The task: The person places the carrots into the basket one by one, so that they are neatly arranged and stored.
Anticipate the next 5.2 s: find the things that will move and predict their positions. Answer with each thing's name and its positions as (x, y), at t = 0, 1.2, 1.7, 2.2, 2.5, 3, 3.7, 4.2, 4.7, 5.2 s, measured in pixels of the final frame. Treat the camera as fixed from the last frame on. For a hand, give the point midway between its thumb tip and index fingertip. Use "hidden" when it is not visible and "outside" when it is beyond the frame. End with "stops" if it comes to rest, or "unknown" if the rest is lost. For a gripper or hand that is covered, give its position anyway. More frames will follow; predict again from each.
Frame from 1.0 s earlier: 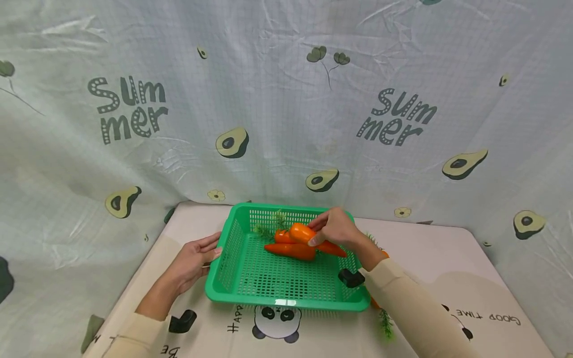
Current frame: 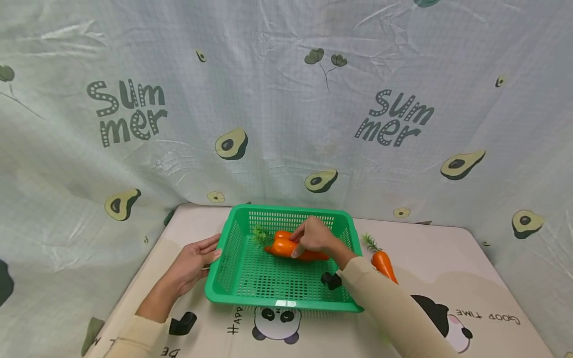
orange toy carrot with green leaves: (297, 251) (289, 258) (292, 263) stops
orange toy carrot with green leaves: (386, 270) (386, 270) (386, 270) (386, 270) (386, 270) (386, 270) (386, 270) (397, 281) (394, 277) (397, 269)
right hand: (287, 249) (284, 259) (286, 253) (305, 237) (326, 231) (355, 235) (380, 253) (384, 264) (381, 262) (381, 252)

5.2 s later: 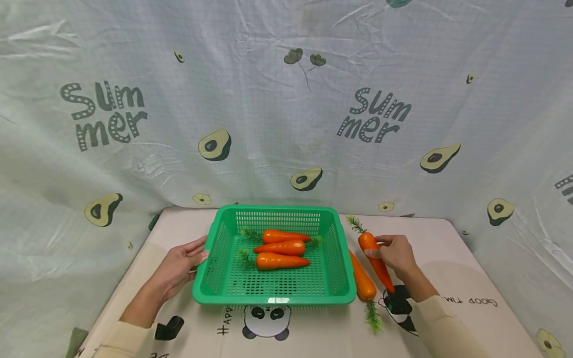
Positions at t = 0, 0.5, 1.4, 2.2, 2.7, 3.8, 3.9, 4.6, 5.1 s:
orange toy carrot with green leaves: (376, 260) (373, 248) (353, 236) (330, 235) (318, 237) (296, 247) (295, 248) (288, 256) (282, 262)
right hand: (367, 246) (363, 235) (339, 224) (317, 227) (304, 230) (281, 245) (281, 247) (275, 256) (271, 263)

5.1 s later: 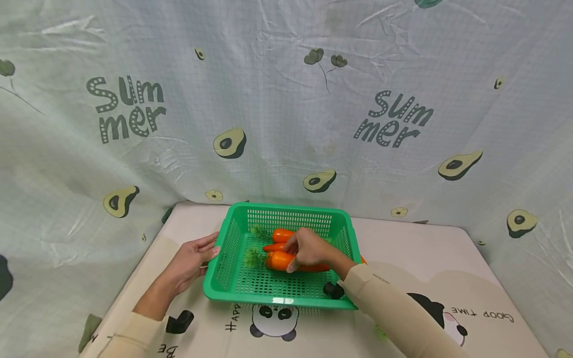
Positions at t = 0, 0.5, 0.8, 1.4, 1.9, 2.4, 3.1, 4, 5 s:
orange toy carrot with green leaves: (292, 263) (292, 267) (290, 270) (290, 272) (289, 276) stops
slender light-orange toy carrot: (364, 262) (364, 262) (364, 262) (364, 262) (364, 262) (364, 262) (364, 262) (364, 262) (372, 285)
right hand: (280, 263) (277, 266) (276, 270) (276, 274) (281, 277) (284, 262) (318, 240) (364, 253) (364, 286)

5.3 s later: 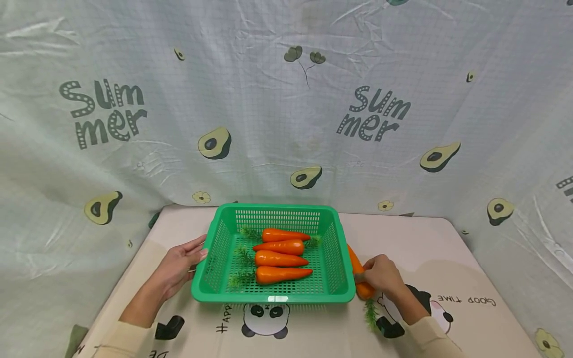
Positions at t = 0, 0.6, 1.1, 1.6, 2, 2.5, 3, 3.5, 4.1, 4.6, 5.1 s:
slender light-orange toy carrot: (360, 275) (359, 264) (355, 252) (352, 246) (345, 243) (336, 240) (324, 240) (310, 240) (289, 249) (278, 254) (276, 259)
right hand: (355, 277) (354, 265) (354, 256) (353, 252) (348, 250) (342, 248) (335, 249) (327, 251) (309, 258) (296, 263) (288, 265)

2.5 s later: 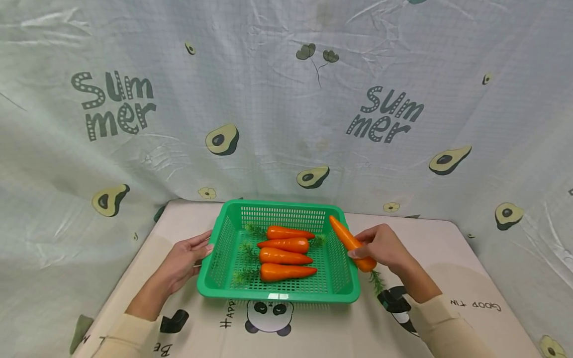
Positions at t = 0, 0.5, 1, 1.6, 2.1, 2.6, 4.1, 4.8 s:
slender light-orange toy carrot: (354, 247) (345, 248) (335, 248) (315, 256) (301, 261) (295, 263) (290, 276) (289, 280)
right hand: (347, 249) (341, 249) (332, 252) (314, 258) (302, 262) (293, 264) (286, 275) (287, 278)

